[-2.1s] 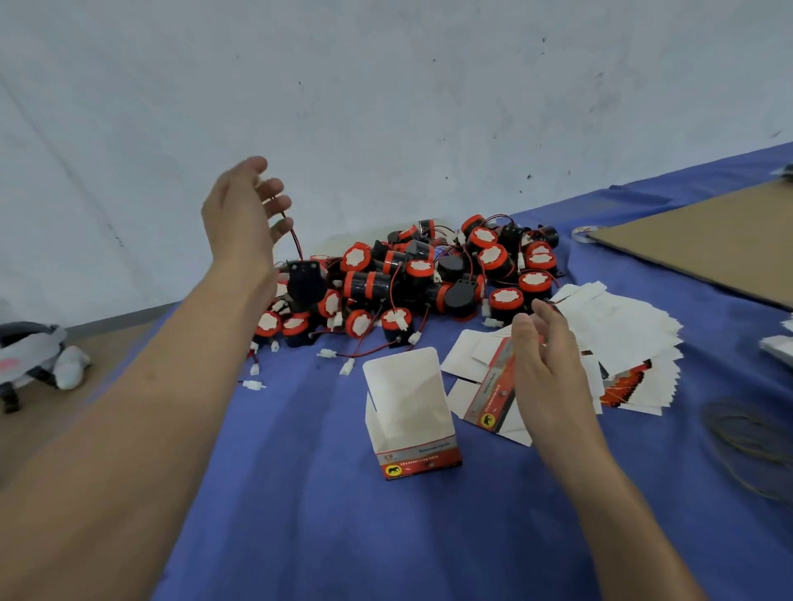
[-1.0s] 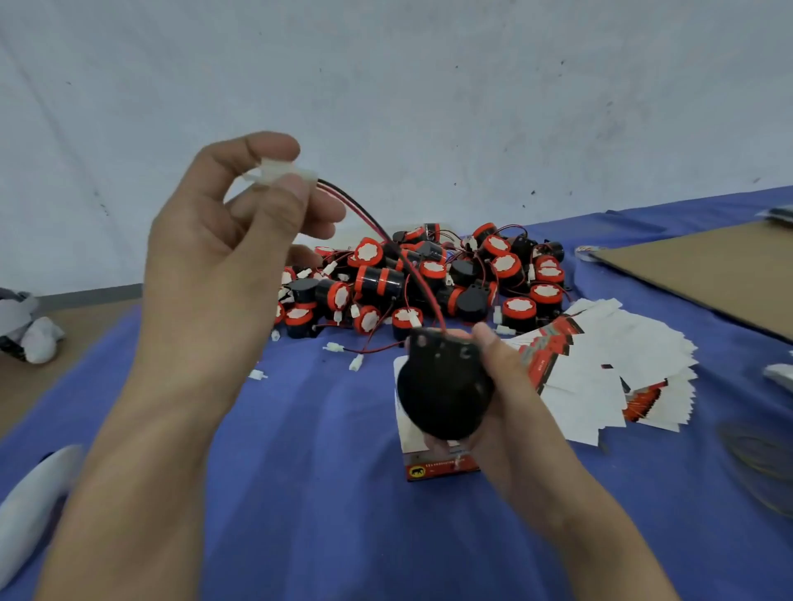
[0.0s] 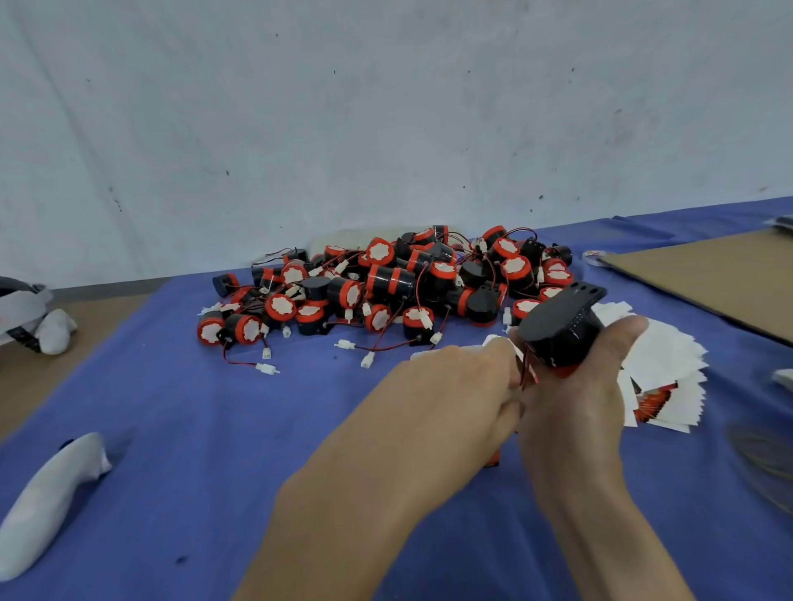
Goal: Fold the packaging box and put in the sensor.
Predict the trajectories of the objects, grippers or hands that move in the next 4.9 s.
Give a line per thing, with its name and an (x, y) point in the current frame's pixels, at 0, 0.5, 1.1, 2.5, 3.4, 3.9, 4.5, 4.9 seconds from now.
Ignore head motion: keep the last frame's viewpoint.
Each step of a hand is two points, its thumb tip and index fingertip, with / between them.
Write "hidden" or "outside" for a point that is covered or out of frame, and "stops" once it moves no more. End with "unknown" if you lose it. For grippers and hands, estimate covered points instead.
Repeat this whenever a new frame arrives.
black and red wired sensor: (561, 328) (552, 319) (516, 318) (503, 336) (456, 336) (455, 366) (452, 410) (457, 416)
red and white packaging box: (493, 459) (493, 459) (493, 459) (493, 459) (493, 459) (493, 459) (464, 428) (467, 428)
left hand: (520, 383)/(505, 376) (518, 344)/(523, 342) (512, 357)/(484, 280) (479, 359)/(485, 298) (437, 336)/(434, 292) (434, 349)/(448, 334) (432, 385)/(444, 372) (436, 395)/(443, 378)
right hand: (628, 313)/(536, 300) (538, 309)/(580, 283) (528, 326)/(549, 289) (536, 328)/(507, 330) (571, 349)/(551, 383) (476, 390)/(494, 337) (440, 441)/(458, 379) (435, 440)/(454, 388)

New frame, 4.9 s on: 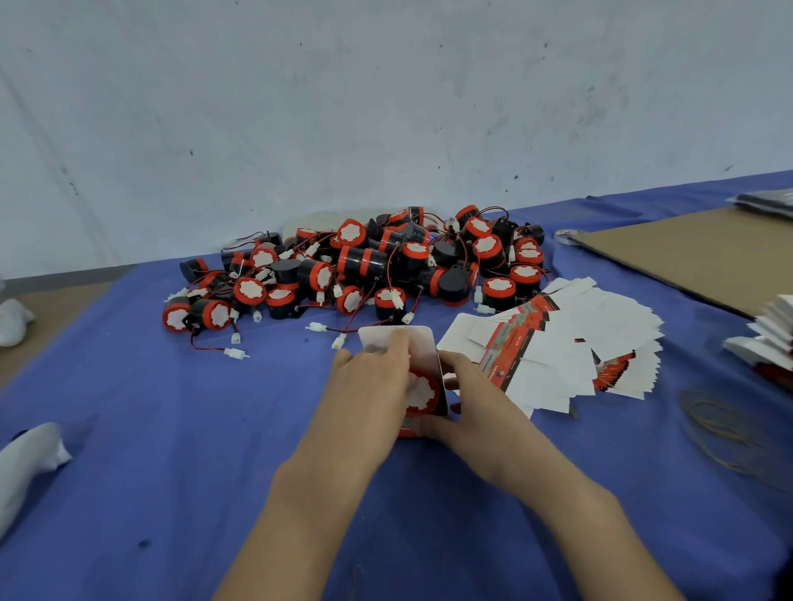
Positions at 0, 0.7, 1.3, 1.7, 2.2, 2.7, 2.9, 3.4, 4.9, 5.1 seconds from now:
red and white packaging box: (419, 399) (406, 401) (406, 405) (405, 407) stops
left hand: (402, 372)/(407, 355) (384, 367)/(389, 356) (376, 365)/(386, 362) (373, 364)/(391, 366) (367, 379)/(371, 403) (358, 351)/(379, 350) (367, 349)/(382, 351) (369, 355)/(391, 351) (383, 376)/(391, 378) (353, 393)/(391, 390)
right hand: (399, 415)/(417, 364) (414, 383)/(422, 360) (414, 379)/(424, 353) (413, 379)/(423, 364) (413, 383)/(418, 355) (432, 345)/(423, 347) (449, 359)/(432, 362) (441, 360)/(435, 350) (439, 375)/(421, 373) (454, 379)/(420, 378)

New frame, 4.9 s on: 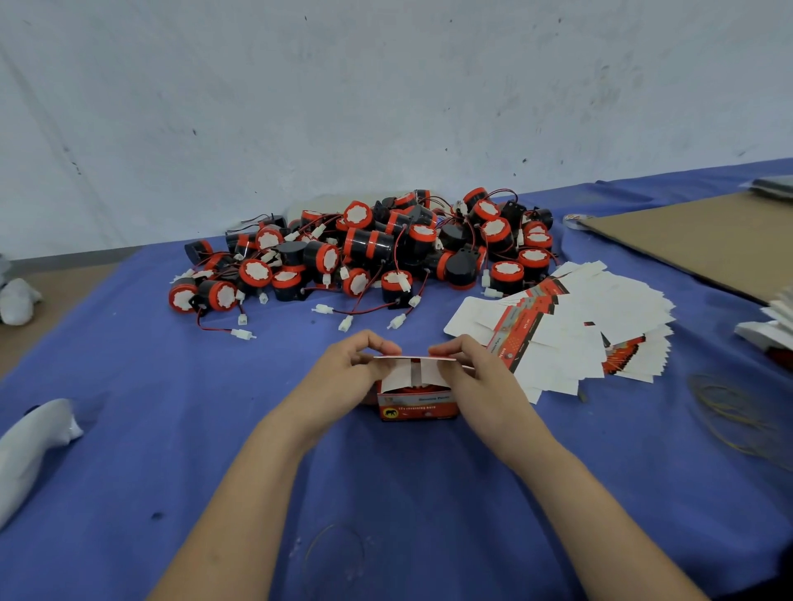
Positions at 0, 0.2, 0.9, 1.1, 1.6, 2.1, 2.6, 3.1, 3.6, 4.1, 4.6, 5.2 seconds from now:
red and white packaging box: (416, 390) (417, 389) (412, 397) (417, 393) (421, 403) (423, 403) (423, 404) (419, 405) stops
left hand: (392, 357)/(400, 359) (361, 373)/(399, 370) (426, 401)/(435, 374) (423, 401)/(432, 375) (409, 406)/(431, 377) (414, 412)/(430, 384) (419, 402)/(435, 374) (408, 396)/(415, 373) (410, 398)/(417, 391) (410, 417)/(418, 395) (409, 420)/(420, 391) (406, 414)/(389, 401)
right hand: (448, 356)/(430, 353) (462, 360)/(429, 359) (432, 383)/(412, 358) (427, 394)/(415, 359) (434, 396)/(409, 362) (433, 406)/(412, 365) (441, 394)/(417, 358) (436, 388)/(414, 370) (441, 395)/(411, 365) (437, 404)/(410, 367) (437, 411)/(407, 375) (438, 413)/(410, 375)

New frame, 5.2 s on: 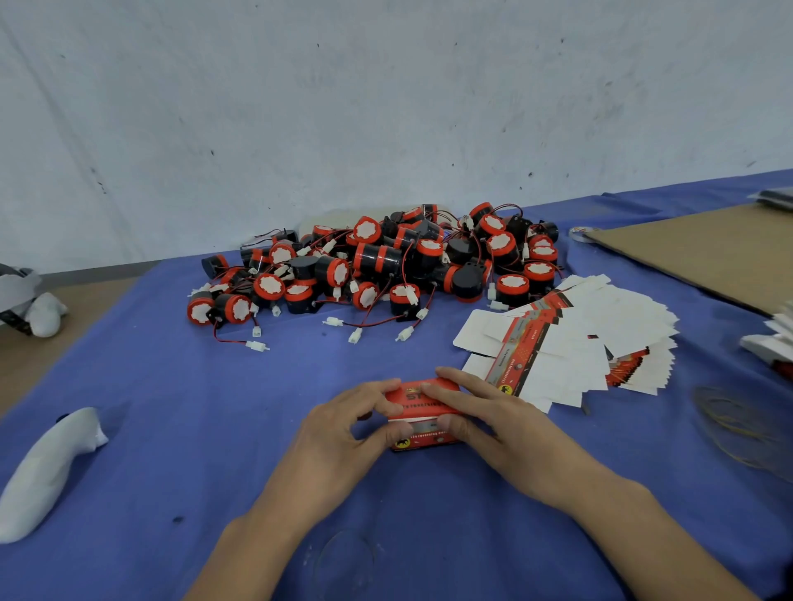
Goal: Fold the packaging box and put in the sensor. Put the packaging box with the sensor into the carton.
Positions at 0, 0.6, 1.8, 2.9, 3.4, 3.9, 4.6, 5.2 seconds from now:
red and white packaging box: (423, 414) (422, 414) (425, 396) (606, 429) hidden hidden hidden hidden
red and white packaging box blank: (511, 354) (511, 354) (511, 354) (511, 354) (511, 354) (511, 354) (501, 360) (461, 389)
left hand: (413, 424)/(396, 411) (410, 429)/(401, 420) (400, 370)/(414, 374) (557, 399)/(584, 394) unknown
right hand: (443, 423)/(417, 386) (444, 420)/(417, 386) (445, 365)/(419, 367) (671, 386)/(634, 350) unknown

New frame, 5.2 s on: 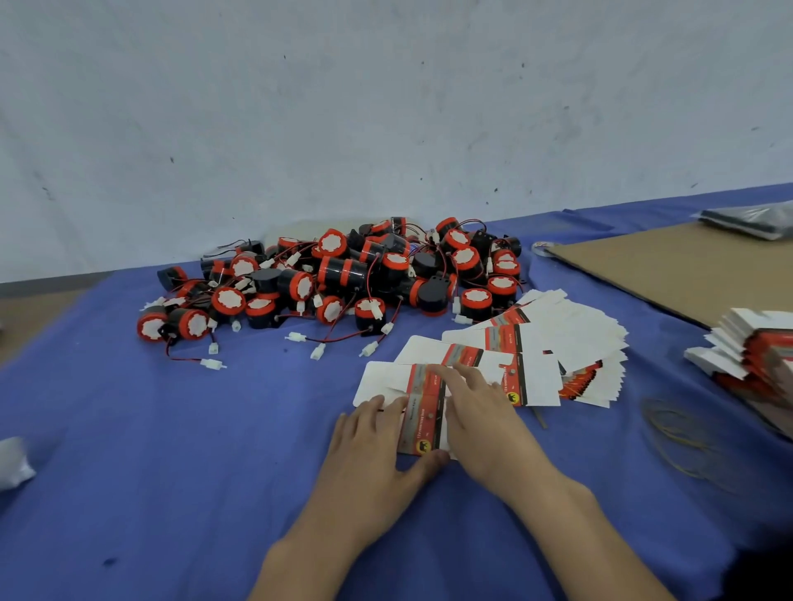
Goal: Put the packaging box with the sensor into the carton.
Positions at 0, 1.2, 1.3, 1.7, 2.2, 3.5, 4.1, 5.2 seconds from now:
red and white packaging box blank: (423, 406) (399, 395) (398, 395) (401, 392) (413, 382) (381, 357) (413, 384) (364, 399)
left hand: (443, 444)/(409, 384) (437, 437)/(390, 368) (437, 437)/(391, 367) (442, 437)/(410, 370) (450, 451)/(417, 363) (377, 416)/(375, 331) (422, 382)/(430, 347) (312, 352)/(370, 330)
right hand: (452, 407)/(430, 358) (462, 354)/(455, 342) (462, 356)/(456, 342) (451, 363)/(445, 341) (459, 365)/(442, 355) (479, 325)/(453, 311) (437, 340)/(433, 303) (357, 390)/(388, 312)

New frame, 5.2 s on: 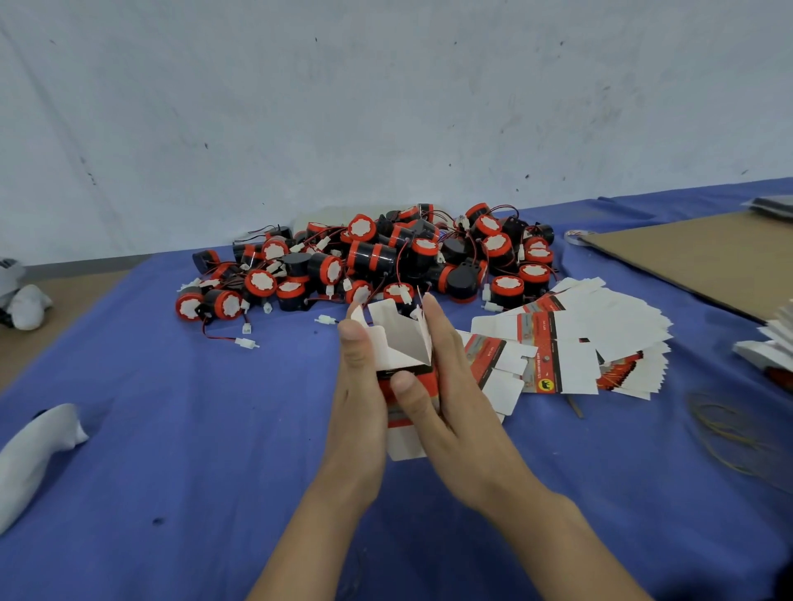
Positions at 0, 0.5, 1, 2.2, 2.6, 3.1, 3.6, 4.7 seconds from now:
red and white packaging box blank: (401, 378) (404, 382) (410, 380) (413, 388) (411, 389) (418, 393) (424, 391) (434, 386)
left hand: (353, 329)/(406, 311) (356, 331)/(410, 321) (366, 338)/(402, 314) (404, 366)/(418, 333) (402, 371)/(414, 329) (402, 364)/(424, 343) (397, 333)/(431, 325) (439, 352)/(446, 321)
right hand: (397, 367)/(426, 292) (406, 363)/(397, 320) (413, 364)/(398, 330) (413, 378)/(410, 312) (408, 367)/(409, 311) (417, 370)/(402, 334) (432, 365)/(417, 347) (433, 359)/(420, 327)

